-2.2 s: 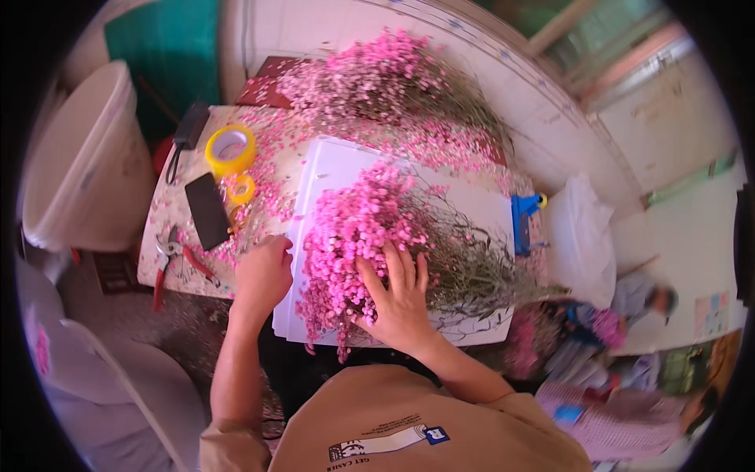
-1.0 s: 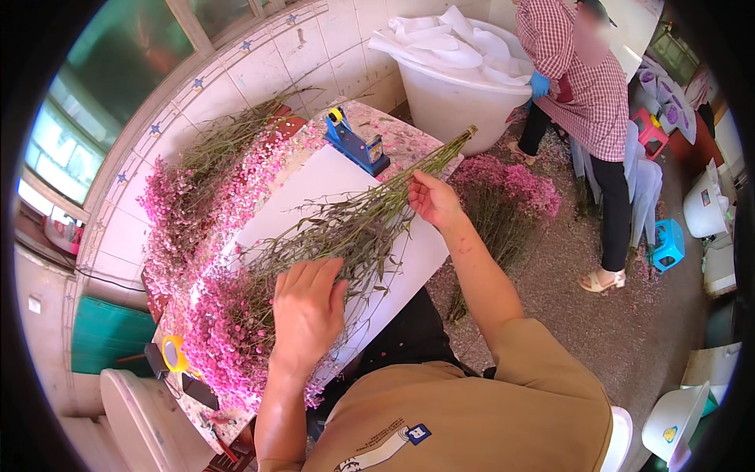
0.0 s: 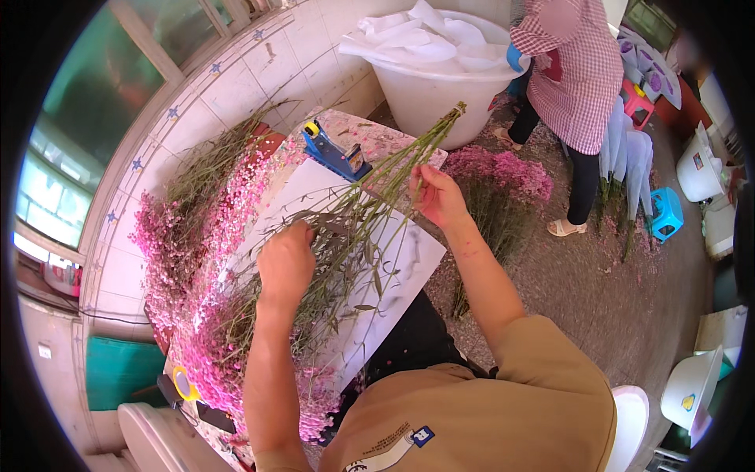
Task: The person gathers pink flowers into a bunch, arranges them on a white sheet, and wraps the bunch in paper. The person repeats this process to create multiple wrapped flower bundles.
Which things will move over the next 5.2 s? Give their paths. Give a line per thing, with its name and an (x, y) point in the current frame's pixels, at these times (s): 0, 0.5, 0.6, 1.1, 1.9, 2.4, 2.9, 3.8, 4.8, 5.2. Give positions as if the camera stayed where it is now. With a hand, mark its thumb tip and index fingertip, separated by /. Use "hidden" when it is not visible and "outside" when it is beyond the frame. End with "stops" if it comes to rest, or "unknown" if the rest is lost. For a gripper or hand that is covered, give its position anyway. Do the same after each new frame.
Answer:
bunch of pink flowers: (309, 277) (281, 306) (279, 319) (293, 330) (243, 337) (260, 311) (277, 308) (298, 277) (301, 300) (326, 278)
left hand: (307, 234)/(302, 238) (377, 262)/(377, 254) (374, 268)/(373, 252) (275, 388)/(265, 332) (281, 360)/(254, 339) (344, 409)/(332, 395) (351, 323)/(345, 306) (353, 278)/(357, 280) unknown
right hand: (423, 167)/(415, 173) (426, 160)/(422, 168) (435, 156)/(429, 162) (422, 144)/(415, 151) (309, 251)/(293, 219) (282, 293)/(265, 264) (383, 237)/(385, 241) (401, 163)/(407, 152) (427, 153)/(430, 146) (424, 154)/(427, 148)

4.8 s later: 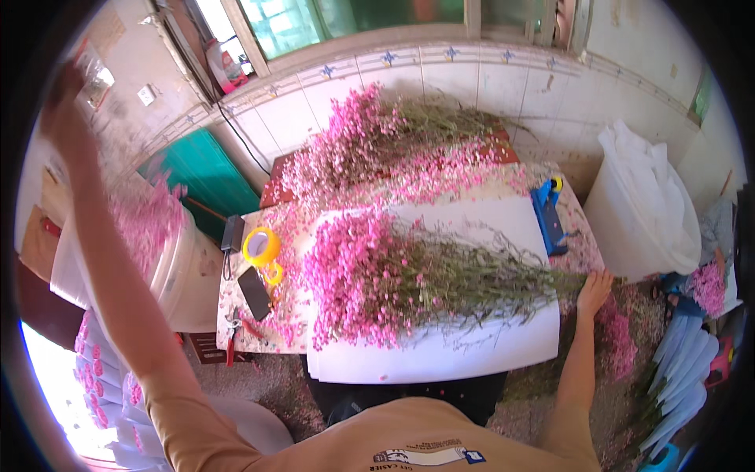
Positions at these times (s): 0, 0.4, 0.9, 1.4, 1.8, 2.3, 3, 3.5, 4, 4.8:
bunch of pink flowers: (407, 281) (441, 285) (416, 273) (359, 277) (355, 289) (359, 281) (360, 280) (365, 278) (364, 283) (366, 288)
right hand: (592, 273)/(597, 269) (590, 272)/(594, 268) (583, 238)/(583, 229) (365, 323)/(352, 308) (360, 327)/(347, 306) (359, 323)/(351, 306) (351, 314)/(351, 310) stops

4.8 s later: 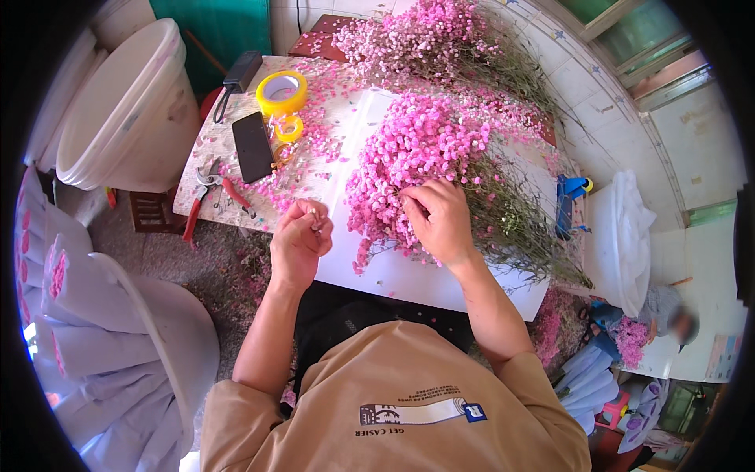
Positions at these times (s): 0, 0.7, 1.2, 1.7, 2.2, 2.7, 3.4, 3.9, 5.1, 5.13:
bunch of pink flowers: (439, 186) (435, 182) (443, 180) (455, 180) (464, 192) (458, 193) (471, 190) (484, 199) (464, 191) (464, 191)
left hand: (315, 213)/(321, 213) (364, 224)/(361, 233) (423, 278)/(442, 258) (435, 229)/(422, 216) (419, 220)/(415, 216) (411, 225)/(408, 222) (468, 233)/(471, 230) (467, 237)/(471, 235) (437, 219)/(449, 212) (437, 217)/(445, 212)
right hand: (406, 201)/(406, 198) (447, 173)/(454, 144) (465, 158)/(475, 118) (481, 142)/(485, 115) (485, 176)/(498, 142) (458, 235)/(456, 230) (477, 239)/(481, 232) (484, 235)/(491, 234) (449, 241)/(449, 232) (452, 239)/(453, 230)

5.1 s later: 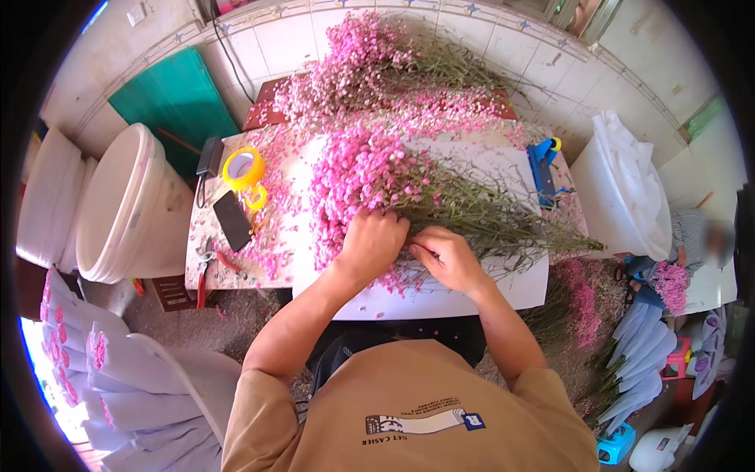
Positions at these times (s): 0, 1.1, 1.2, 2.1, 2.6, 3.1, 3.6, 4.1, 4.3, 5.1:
bunch of pink flowers: (410, 203) (397, 222) (398, 227) (394, 236) (385, 243) (389, 245) (391, 243) (389, 245) (384, 246) (397, 241)
left hand: (392, 236)/(398, 228) (398, 331)/(410, 306) (403, 319)/(417, 291) (408, 308)/(393, 270) (389, 332)/(376, 298) (337, 231)/(330, 223) (309, 221)/(312, 206) (277, 239)/(289, 240) (301, 298)/(303, 283) (339, 357)/(336, 342)
right hand: (413, 251)/(412, 242) (428, 258)/(414, 206) (434, 277)/(417, 231) (397, 219)/(383, 176) (389, 205)/(387, 161) (390, 207)/(391, 169) (387, 211)/(391, 175) (389, 212)/(392, 176) (386, 213)/(390, 178) (409, 139)/(416, 107)

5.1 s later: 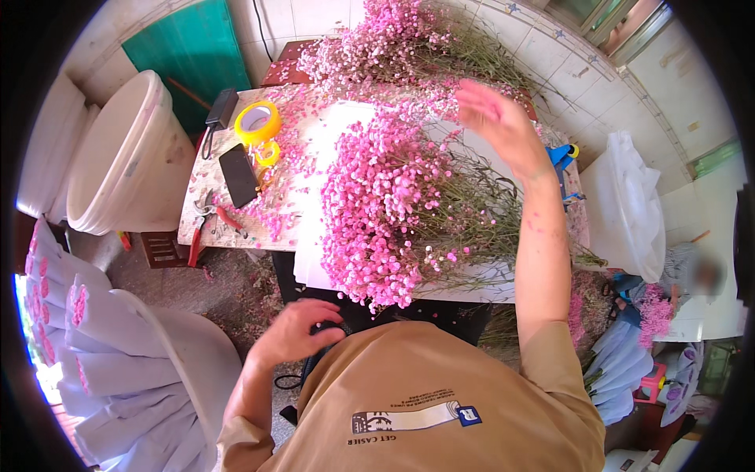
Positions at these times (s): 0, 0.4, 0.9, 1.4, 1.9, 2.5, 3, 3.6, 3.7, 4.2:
bunch of pink flowers: (419, 215) (404, 216) (411, 234) (398, 228) (410, 219) (427, 204) (407, 237) stops
left hand: (340, 331)/(337, 315) (381, 319)/(382, 289) (344, 322)/(348, 306) (372, 369)/(371, 353) (385, 329)/(382, 301) (415, 278)/(410, 235) (327, 289)/(326, 282) (333, 283)/(329, 279) (339, 297)/(335, 291) (356, 290)/(351, 288)
right hand: (452, 113)/(456, 86) (394, 203)/(395, 176) (398, 323)/(383, 291) (424, 275)/(418, 233) (407, 111)/(417, 133) (445, 169)/(444, 139) (409, 214)/(427, 162) (409, 202)/(428, 159) (409, 202)/(428, 158) (406, 209)/(428, 161)

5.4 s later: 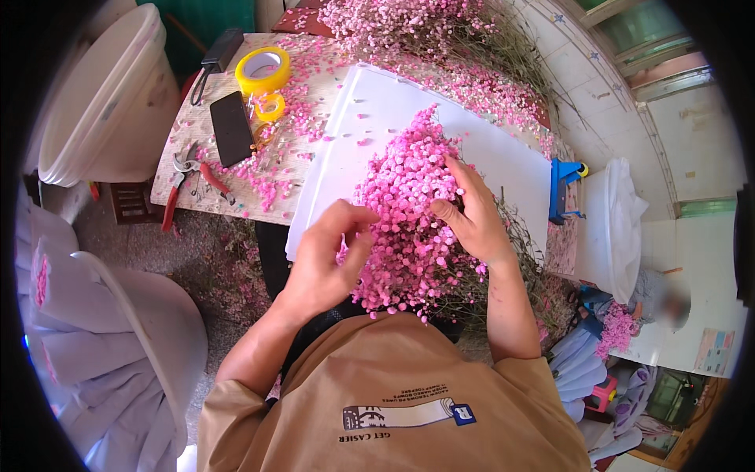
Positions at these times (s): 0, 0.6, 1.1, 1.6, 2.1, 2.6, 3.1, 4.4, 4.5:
bunch of pink flowers: (427, 230) (431, 230) (430, 227) (432, 227) (427, 218) (417, 220) (438, 228) (422, 179) (422, 179)
left hand: (372, 238)/(375, 232) (399, 224)/(401, 233) (409, 233)/(412, 232) (411, 240)/(412, 225) (424, 238)/(428, 227) (332, 214)/(334, 219) (395, 321)/(382, 277) (421, 321)/(418, 288) (425, 295)/(425, 267)

